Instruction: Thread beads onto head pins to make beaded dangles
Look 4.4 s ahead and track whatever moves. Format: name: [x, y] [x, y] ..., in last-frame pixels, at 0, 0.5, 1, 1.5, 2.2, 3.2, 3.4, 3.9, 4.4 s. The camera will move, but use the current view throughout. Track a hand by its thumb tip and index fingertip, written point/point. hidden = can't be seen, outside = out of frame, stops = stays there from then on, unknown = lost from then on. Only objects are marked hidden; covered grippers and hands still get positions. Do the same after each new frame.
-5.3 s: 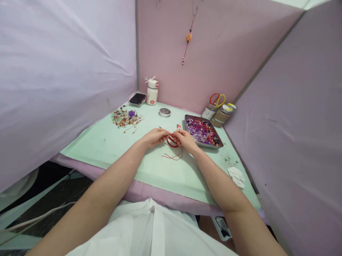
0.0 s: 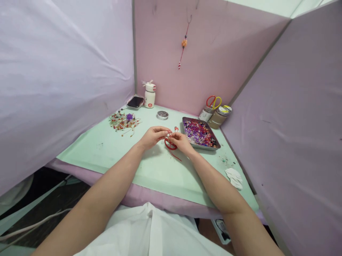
red cord with bead: [169, 137] [166, 136] [168, 134] [168, 135] [165, 137] [161, 138] [158, 144] [157, 144] [165, 137]
left hand: [169, 133]/[169, 132] [165, 128]/[164, 127] [168, 131]/[167, 131] [167, 132]/[167, 131] [166, 132]/[165, 132] [165, 133]/[164, 133] [164, 130]/[162, 131] [164, 130]/[163, 130] [168, 133]/[168, 133]
right hand: [168, 138]/[169, 139] [166, 142]/[164, 144] [169, 136]/[168, 135] [172, 135]/[172, 138] [169, 139]/[163, 136] [158, 148]/[156, 150] [154, 154]/[150, 154] [152, 154]/[152, 160] [163, 137]/[165, 148]

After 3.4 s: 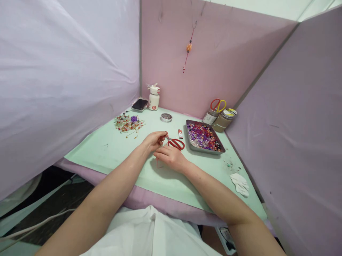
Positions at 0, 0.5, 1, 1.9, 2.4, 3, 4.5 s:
red cord with bead: [161, 146] [160, 146] [169, 140] [172, 138] [177, 138] [181, 137] [174, 136]
left hand: [167, 133]/[166, 133] [168, 133]/[167, 133] [172, 135]/[172, 135] [172, 139]/[174, 139] [174, 139]/[175, 140] [176, 145]/[177, 145] [174, 137]/[175, 136]
right hand: [158, 156]/[154, 156] [156, 157]/[156, 163] [167, 140]/[168, 150] [172, 135]/[173, 142] [180, 131]/[181, 134] [189, 131]/[187, 130] [176, 140]/[174, 141]

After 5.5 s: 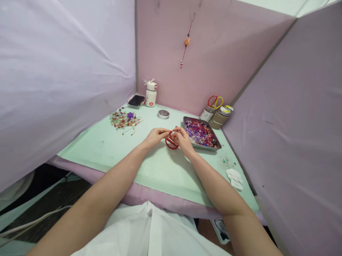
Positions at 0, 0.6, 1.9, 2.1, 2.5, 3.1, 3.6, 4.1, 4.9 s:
left hand: [171, 134]/[173, 132] [171, 136]/[172, 133] [171, 135]/[171, 134] [171, 136]/[171, 135] [168, 133]/[168, 133] [168, 134]/[170, 134] [172, 137]/[173, 138] [168, 134]/[167, 133] [169, 135]/[166, 136]
right hand: [175, 133]/[174, 131] [171, 135]/[172, 136] [172, 134]/[171, 133] [171, 134]/[171, 135] [173, 133]/[173, 135] [178, 132]/[177, 133] [182, 129]/[181, 132] [171, 135]/[171, 135] [171, 136]/[170, 139]

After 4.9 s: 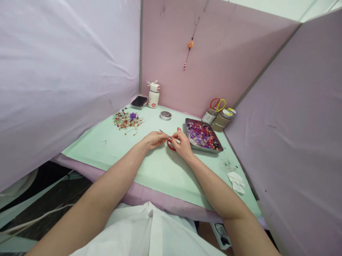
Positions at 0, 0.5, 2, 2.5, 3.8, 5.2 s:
left hand: [171, 136]/[168, 137] [172, 136]/[170, 139] [170, 137]/[173, 138] [173, 138]/[176, 137] [173, 134]/[174, 134] [170, 130]/[170, 130]

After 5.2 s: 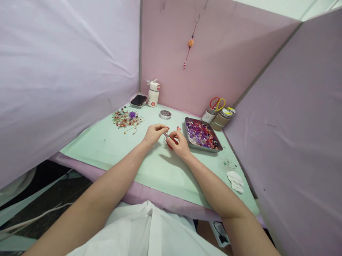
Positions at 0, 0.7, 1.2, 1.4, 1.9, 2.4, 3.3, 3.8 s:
red cord with bead: [168, 132] [172, 130] [164, 141] [162, 145] [159, 150] [155, 151] [165, 138] [166, 136]
right hand: [168, 139]/[170, 138] [182, 131]/[182, 133] [173, 137]/[168, 133] [164, 142]/[160, 141] [157, 152]/[153, 153] [155, 155]/[153, 156] [166, 140]/[163, 139] [172, 136]/[172, 139]

